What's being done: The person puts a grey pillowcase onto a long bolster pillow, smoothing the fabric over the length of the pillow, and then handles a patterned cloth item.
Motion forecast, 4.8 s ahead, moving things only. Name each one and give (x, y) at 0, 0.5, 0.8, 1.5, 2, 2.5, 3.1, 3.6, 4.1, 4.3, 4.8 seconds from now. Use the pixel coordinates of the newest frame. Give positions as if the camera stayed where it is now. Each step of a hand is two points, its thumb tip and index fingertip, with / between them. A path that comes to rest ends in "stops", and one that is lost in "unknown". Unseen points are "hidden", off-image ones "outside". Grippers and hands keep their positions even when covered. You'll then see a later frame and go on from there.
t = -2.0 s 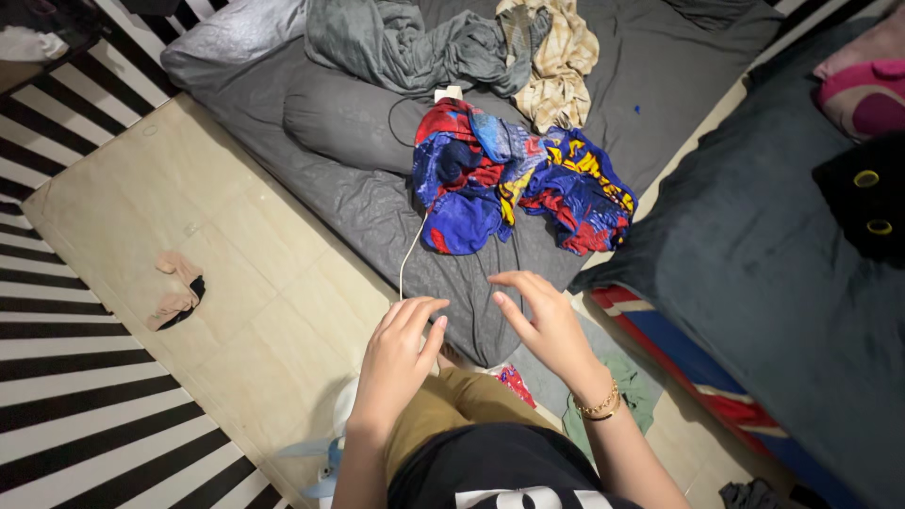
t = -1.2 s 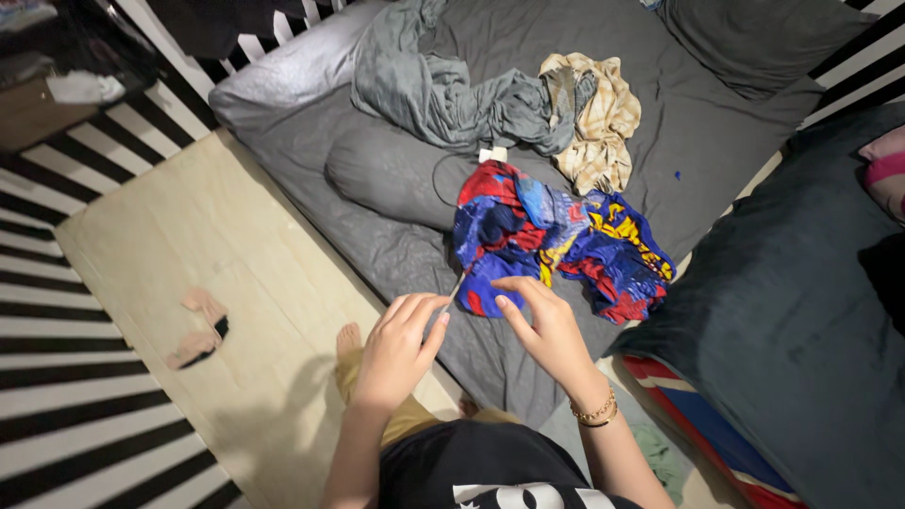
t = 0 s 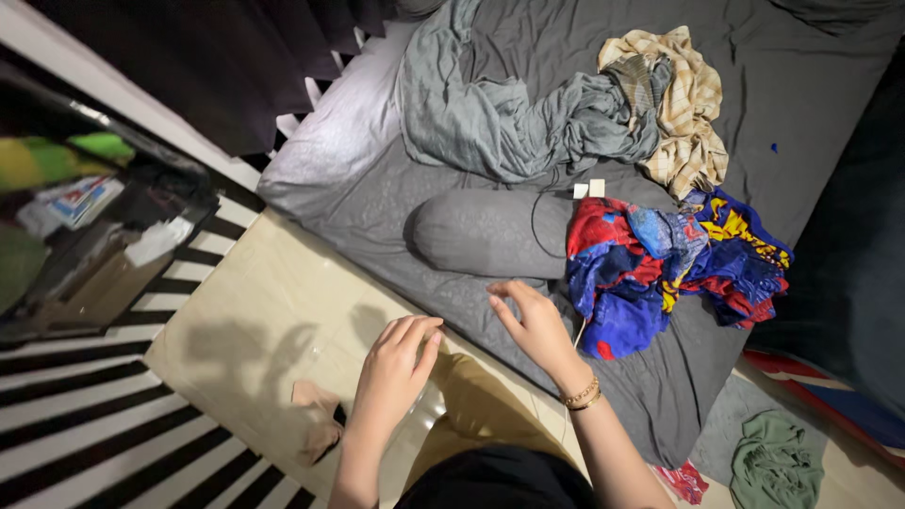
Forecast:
grey bolster pillow: (526, 233) (526, 233) (526, 233) (531, 229) (503, 186) (445, 151) (443, 185) (454, 174) (508, 300) (541, 379) outside
left hand: (436, 337)/(435, 324) (424, 227)/(425, 224) (429, 236)/(426, 222) (446, 233)/(435, 221) (455, 201)/(459, 181) (433, 144)/(454, 140) (405, 190)/(412, 104) (439, 159)/(436, 118) (515, 315)/(540, 296) (547, 424)/(583, 413) outside
right hand: (494, 301)/(493, 291) (471, 229)/(474, 225) (472, 239)/(474, 238) (467, 255)/(469, 256) (469, 226)/(492, 215) (429, 197)/(507, 166) (439, 219)/(464, 200) (422, 217)/(450, 202) (495, 343)/(541, 373) (544, 464)/(636, 480) outside

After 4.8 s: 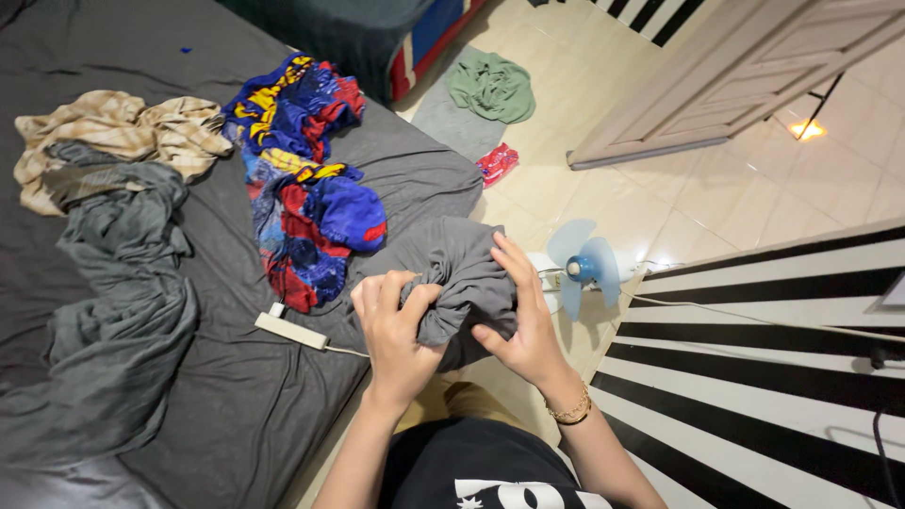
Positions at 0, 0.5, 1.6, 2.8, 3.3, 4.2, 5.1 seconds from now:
grey bolster pillow: (445, 287) (518, 185) outside outside outside outside outside
left hand: (450, 314)/(437, 292) (520, 207)/(512, 183) outside outside outside outside outside/(540, 20)
right hand: (467, 327)/(496, 249) (534, 217)/(563, 157) outside outside outside outside outside

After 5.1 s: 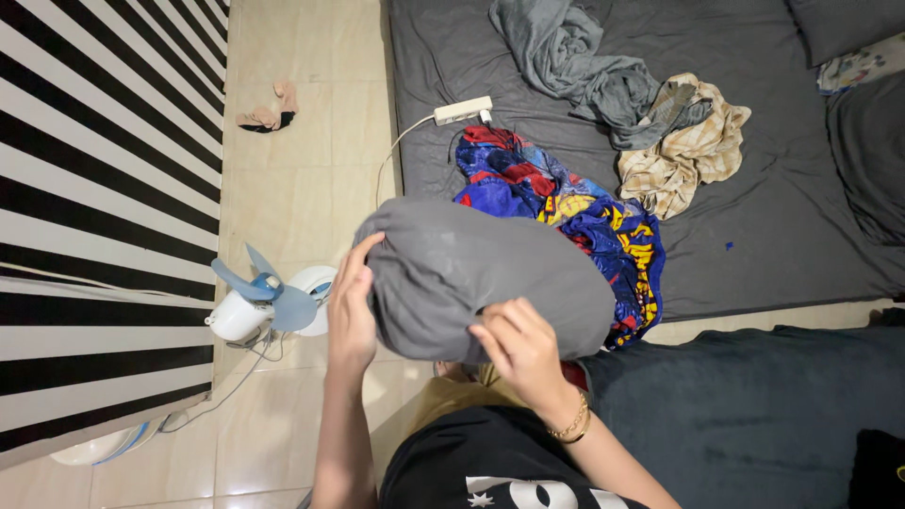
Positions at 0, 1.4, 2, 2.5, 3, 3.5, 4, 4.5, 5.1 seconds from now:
grey bolster pillow: (478, 279) (520, 271) (508, 295) (488, 256) (482, 280) (493, 269) (498, 278) (494, 283) (503, 290)
left hand: (368, 268)/(379, 237) (417, 248)/(413, 258) (410, 279)/(408, 295) (361, 239)/(336, 216) (366, 250)/(363, 253) (409, 270)/(403, 258) (412, 272)/(408, 265) (408, 293)/(406, 287) (357, 275)/(365, 261)
right hand: (472, 329)/(488, 328) (452, 275)/(449, 228) (502, 230)/(508, 237) (542, 212)/(564, 238) (506, 261)/(518, 273) (443, 278)/(443, 225) (533, 239)/(545, 218) (496, 226)/(495, 220) (539, 236)/(554, 250)

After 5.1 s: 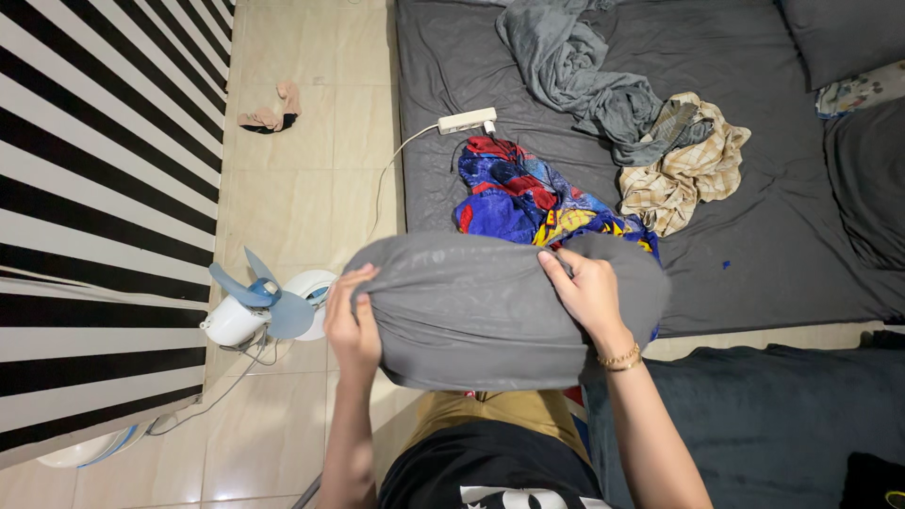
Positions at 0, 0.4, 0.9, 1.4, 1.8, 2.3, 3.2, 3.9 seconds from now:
grey bolster pillow: (506, 311) (479, 307) (473, 334) (482, 332) (473, 333) (473, 331) (506, 319) (525, 319)
left hand: (360, 293)/(369, 279) (371, 282)/(366, 244) (466, 304)/(457, 308) (458, 308)/(454, 306) (456, 303)/(452, 304) (450, 296)/(447, 297) (434, 299)/(432, 299) (503, 290)/(501, 285)
right hand: (543, 257)/(558, 271) (466, 304)/(488, 323) (471, 320)/(478, 324) (515, 306)/(519, 280) (589, 280)/(594, 275) (482, 301)/(488, 281) (548, 254)/(561, 277) (504, 332)/(511, 307)

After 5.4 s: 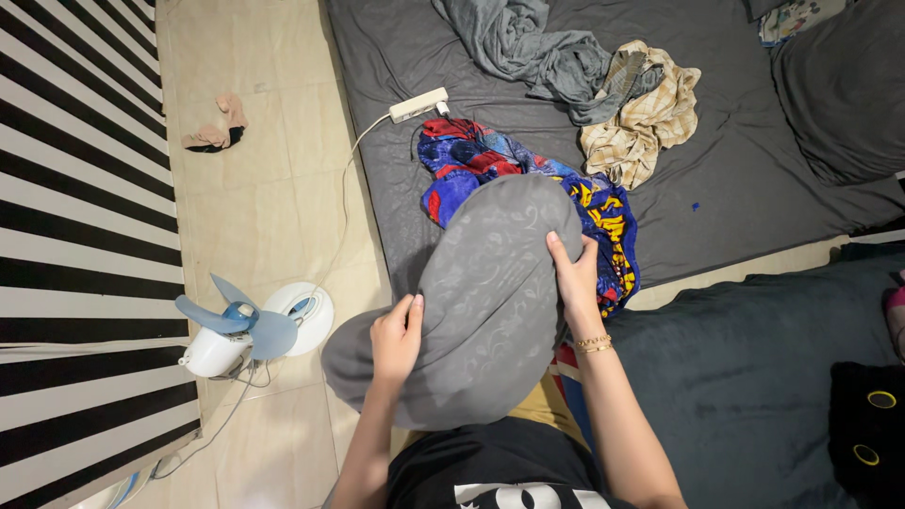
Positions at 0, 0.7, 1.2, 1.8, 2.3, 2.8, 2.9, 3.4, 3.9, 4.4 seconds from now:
grey bolster pillow: (474, 318) (477, 301) (480, 304) (534, 262) (526, 250) (522, 293) (515, 300) (500, 316) (519, 308) (512, 308)
left hand: (418, 298)/(413, 312) (462, 283)/(419, 185) (454, 281)/(430, 251) (488, 273)/(473, 248) (465, 255)/(447, 235) (455, 264)/(428, 223) (471, 272)/(420, 226) (402, 273)/(378, 269) (403, 289)/(397, 273) (399, 299)/(395, 281)
right hand: (551, 237)/(570, 235) (581, 253)/(542, 248) (581, 261)/(563, 230) (618, 245)/(591, 207) (613, 222)/(601, 216) (541, 262)/(567, 259) (527, 266)/(558, 265) (476, 304)/(498, 293) (449, 318)/(456, 262) (484, 280)/(498, 240)

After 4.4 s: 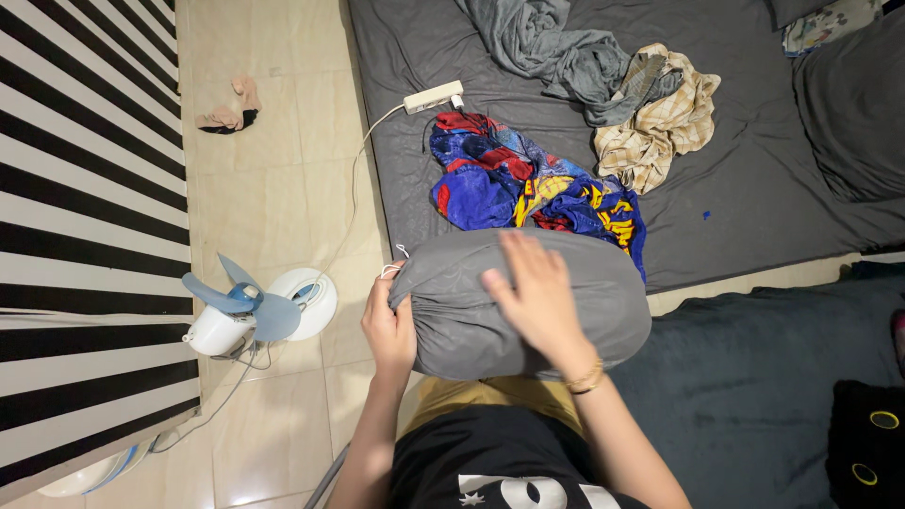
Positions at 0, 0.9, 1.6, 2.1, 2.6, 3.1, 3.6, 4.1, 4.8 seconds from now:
grey bolster pillow: (516, 304) (501, 308) (475, 294) (499, 291) (487, 296) (484, 301) (473, 304) (446, 289) (433, 305)
left hand: (402, 289)/(399, 271) (375, 292)/(377, 277) (366, 263)/(348, 262) (409, 291)/(393, 279) (401, 299)/(389, 300) (397, 304)/(384, 303) (338, 287)/(337, 290) (422, 280)/(408, 229) (409, 289)/(405, 289)
right hand: (489, 275)/(506, 235) (540, 242)/(556, 251) (525, 286)/(540, 290) (415, 316)/(397, 263) (511, 245)/(520, 225) (473, 234)/(464, 218) (523, 236)/(544, 252) (465, 244)/(480, 263) (502, 273)/(511, 236)

